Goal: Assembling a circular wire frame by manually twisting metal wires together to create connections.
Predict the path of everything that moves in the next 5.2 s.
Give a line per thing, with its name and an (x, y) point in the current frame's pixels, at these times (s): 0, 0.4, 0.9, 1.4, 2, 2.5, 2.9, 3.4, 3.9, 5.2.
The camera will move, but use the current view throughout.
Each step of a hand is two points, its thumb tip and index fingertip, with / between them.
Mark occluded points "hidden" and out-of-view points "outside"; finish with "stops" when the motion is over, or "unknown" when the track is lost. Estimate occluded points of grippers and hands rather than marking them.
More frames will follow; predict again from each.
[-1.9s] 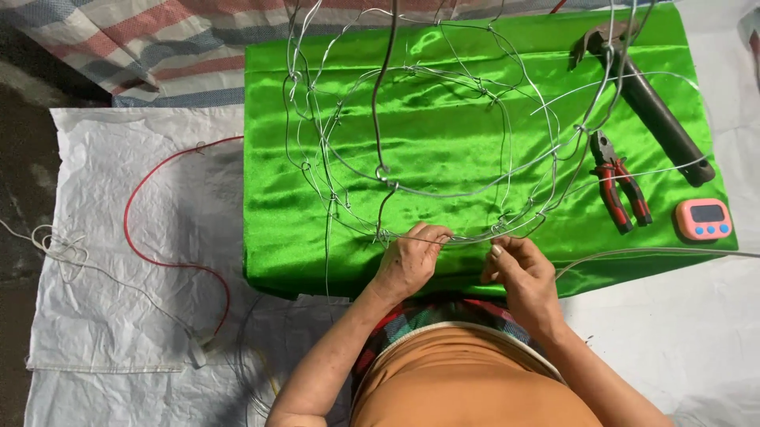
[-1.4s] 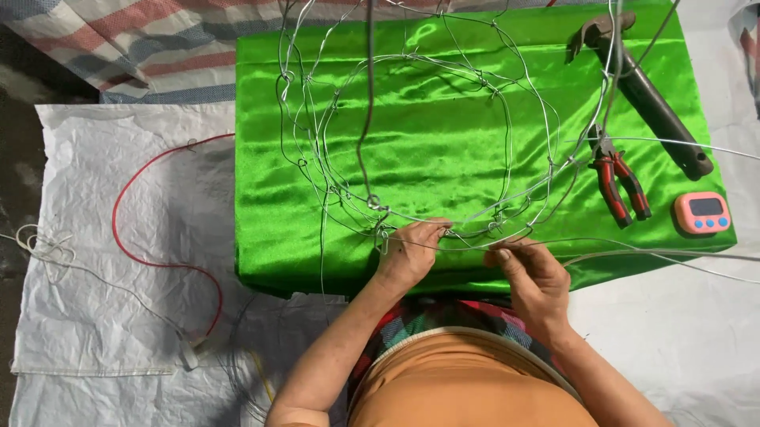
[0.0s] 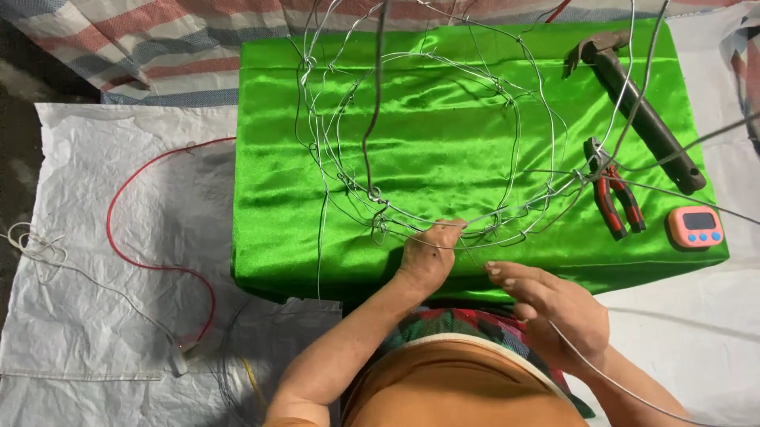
circular wire cage frame: (433, 125) (424, 110) (421, 108) (419, 117) (422, 106) (436, 73) (445, 74) (452, 61) (458, 55) (458, 65)
long silver tie wire: (629, 394) (696, 177) (700, 159) (724, 168) (698, 62) (734, 165) (758, 199) outside outside outside
left hand: (450, 234)/(464, 228) (451, 250)/(455, 249) (438, 242)/(438, 246) (442, 248)/(438, 245) (442, 241)/(440, 239) (470, 237)/(467, 226) (475, 231)/(473, 224) (465, 231)/(451, 213) (476, 219)/(473, 205) (488, 221)/(483, 211)
right hand: (519, 312)/(504, 289) (442, 221)/(419, 204) (437, 204)/(411, 185) (452, 191)/(422, 182) (452, 165)/(434, 150) (469, 179)/(462, 176) (473, 202)/(467, 192) (472, 207)/(473, 202) (477, 206)/(478, 198) (756, 111)/(740, 109)

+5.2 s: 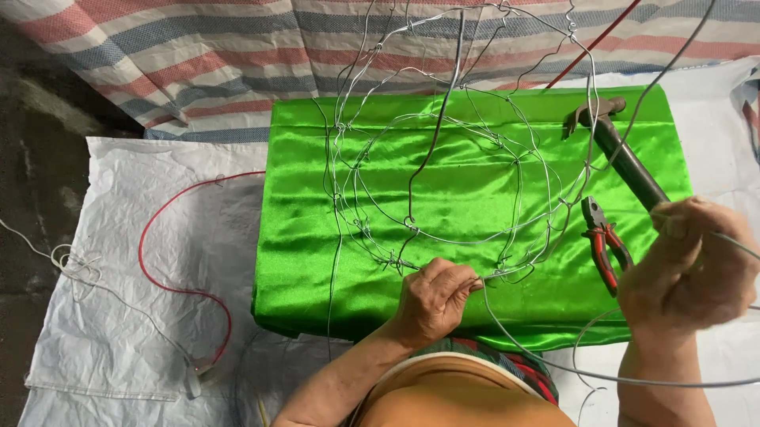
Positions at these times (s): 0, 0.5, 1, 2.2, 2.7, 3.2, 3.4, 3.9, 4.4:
circular wire cage frame: (454, 148) (451, 149) (453, 151) (461, 152) (464, 151) (468, 151) stops
long silver tie wire: (701, 384) (623, 367) (609, 362) (589, 356) (529, 248) (542, 255) (543, 247) (546, 255) (502, 275)
left hand: (479, 283)/(474, 274) (470, 280)/(473, 281) (476, 281)/(474, 282) (459, 286)/(468, 282) (479, 291)/(489, 286) (483, 287)/(488, 283) (480, 288)/(480, 278) (482, 292)/(487, 282) (485, 293)/(488, 288)
right hand: (690, 223)/(681, 216) (551, 265)/(546, 249) (523, 260)/(528, 239) (516, 282)/(505, 263) (485, 266)/(480, 244) (493, 282)/(506, 256) (497, 317)/(497, 313) (478, 312)/(493, 326) (488, 344)/(506, 355)

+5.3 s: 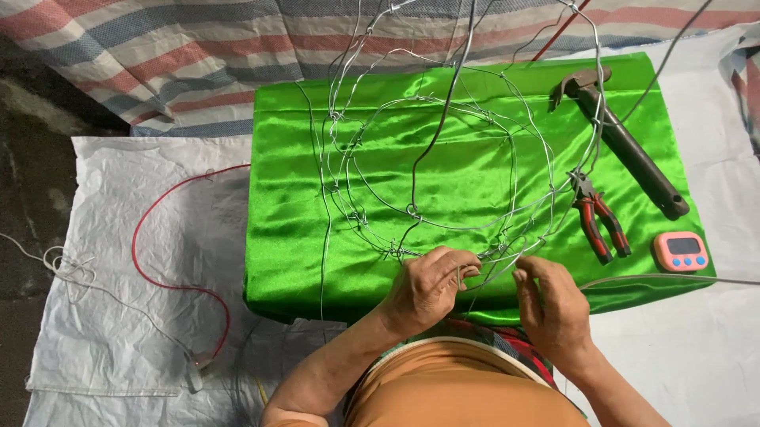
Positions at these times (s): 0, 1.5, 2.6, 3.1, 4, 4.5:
circular wire cage frame: (451, 130) (451, 135) (449, 137) (459, 135) (473, 145) (475, 146)
long silver tie wire: (511, 263) (473, 324) (462, 345) (474, 342) (562, 406) (597, 411)
left hand: (465, 269)/(477, 261) (476, 260)/(480, 251) (481, 261)/(482, 258) (482, 255)/(487, 256) (493, 275)/(500, 266) (493, 277)/(501, 267)
right hand: (514, 280)/(517, 266) (480, 375)/(486, 370) (518, 263)/(510, 253) (503, 255)/(494, 251) (496, 303)/(486, 309) (503, 325)/(508, 350)

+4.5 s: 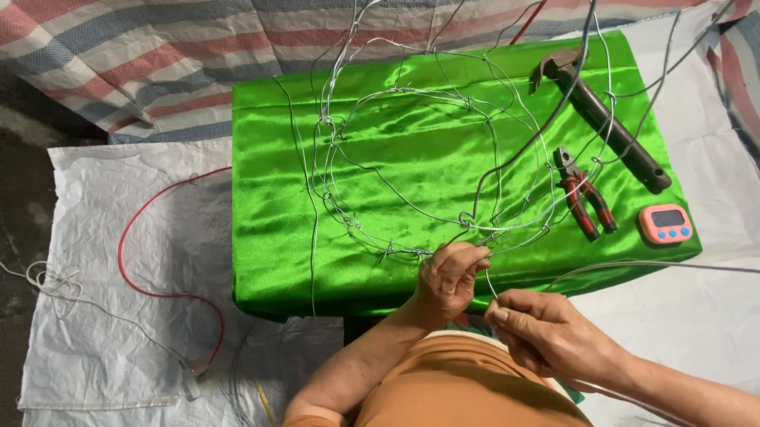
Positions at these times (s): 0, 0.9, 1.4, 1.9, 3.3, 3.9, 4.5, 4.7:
circular wire cage frame: (454, 130) (455, 126) (443, 131) (443, 140) (449, 145) stops
long silver tie wire: (588, 385) (647, 311) (627, 280) (611, 310) (620, 303) (614, 298) (622, 300) (624, 305)
left hand: (480, 262)/(487, 251) (468, 254)/(472, 241) (458, 247)/(462, 240) (466, 262)/(468, 246) (460, 260)/(471, 250) (461, 271)/(466, 250) (477, 268)/(482, 259) (474, 267)/(481, 258)
right hand: (492, 308)/(499, 333) (505, 254)/(482, 267) (464, 272)/(465, 239) (466, 263)/(457, 245) (456, 278)/(454, 253) (457, 279)/(453, 273) (457, 282)/(452, 265) (455, 284)/(456, 270)

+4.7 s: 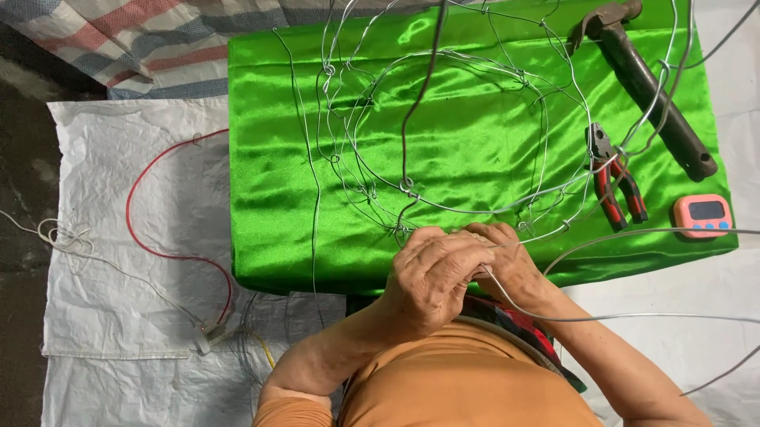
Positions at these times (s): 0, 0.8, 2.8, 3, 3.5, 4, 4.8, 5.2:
circular wire cage frame: (469, 116) (482, 116) (484, 113) (484, 112) (498, 117) (501, 116) (498, 104) (493, 104)
long silver tie wire: (653, 316) (671, 337) (682, 318) (689, 331) (640, 348) (589, 341) (588, 355) (589, 357)
left hand: (487, 267)/(496, 258) (494, 275)/(509, 265) (512, 261)/(512, 248) (513, 263)/(506, 254) (504, 261)/(497, 265) (505, 254)/(497, 257) (505, 252)/(497, 246) (493, 252)/(500, 236)
right hand: (463, 269)/(465, 254) (460, 269)/(479, 279) (658, 408)/(654, 400) (584, 328)/(579, 310) (572, 334)/(547, 307) (527, 314)/(506, 306) (523, 274)/(563, 236) (562, 230)/(588, 222)

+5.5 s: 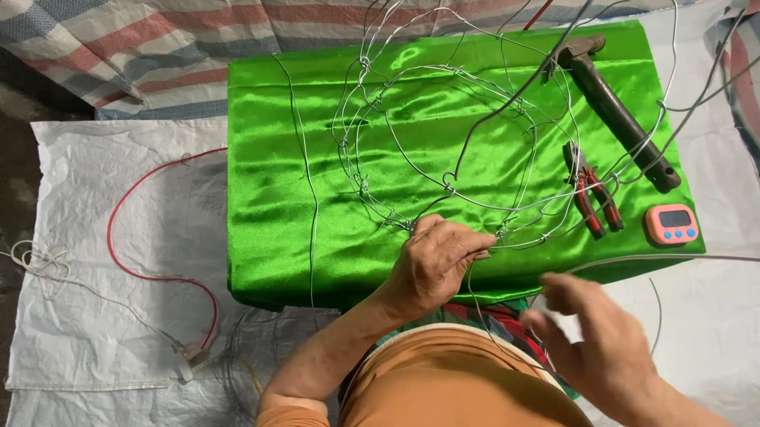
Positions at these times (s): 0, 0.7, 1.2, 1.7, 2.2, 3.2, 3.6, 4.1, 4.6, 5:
circular wire cage frame: (481, 122) (486, 120) (490, 108) (480, 106) (478, 103) (483, 107) (485, 105) (477, 100) (479, 99) (474, 101)
long silver tie wire: (558, 372) (524, 382) (573, 362) (629, 332) (628, 272) (634, 338) (667, 311) (659, 119) (693, 184) outside
left hand: (485, 252)/(492, 237) (471, 246)/(492, 232) (487, 252)/(489, 219) (488, 236)/(486, 217) (490, 258)/(487, 212) (501, 260)/(489, 242) (512, 318)/(519, 303) (497, 249)/(493, 250) (559, 266)/(560, 258) (504, 117)/(543, 157)
right hand: (529, 319)/(552, 278) (483, 378)/(490, 380) (550, 342)/(511, 360) (550, 330)/(524, 299) (575, 285)/(568, 256) (481, 259)/(490, 203) (473, 239)/(483, 208) (473, 246)/(476, 225) (485, 262)/(479, 250) (486, 250)/(483, 234)

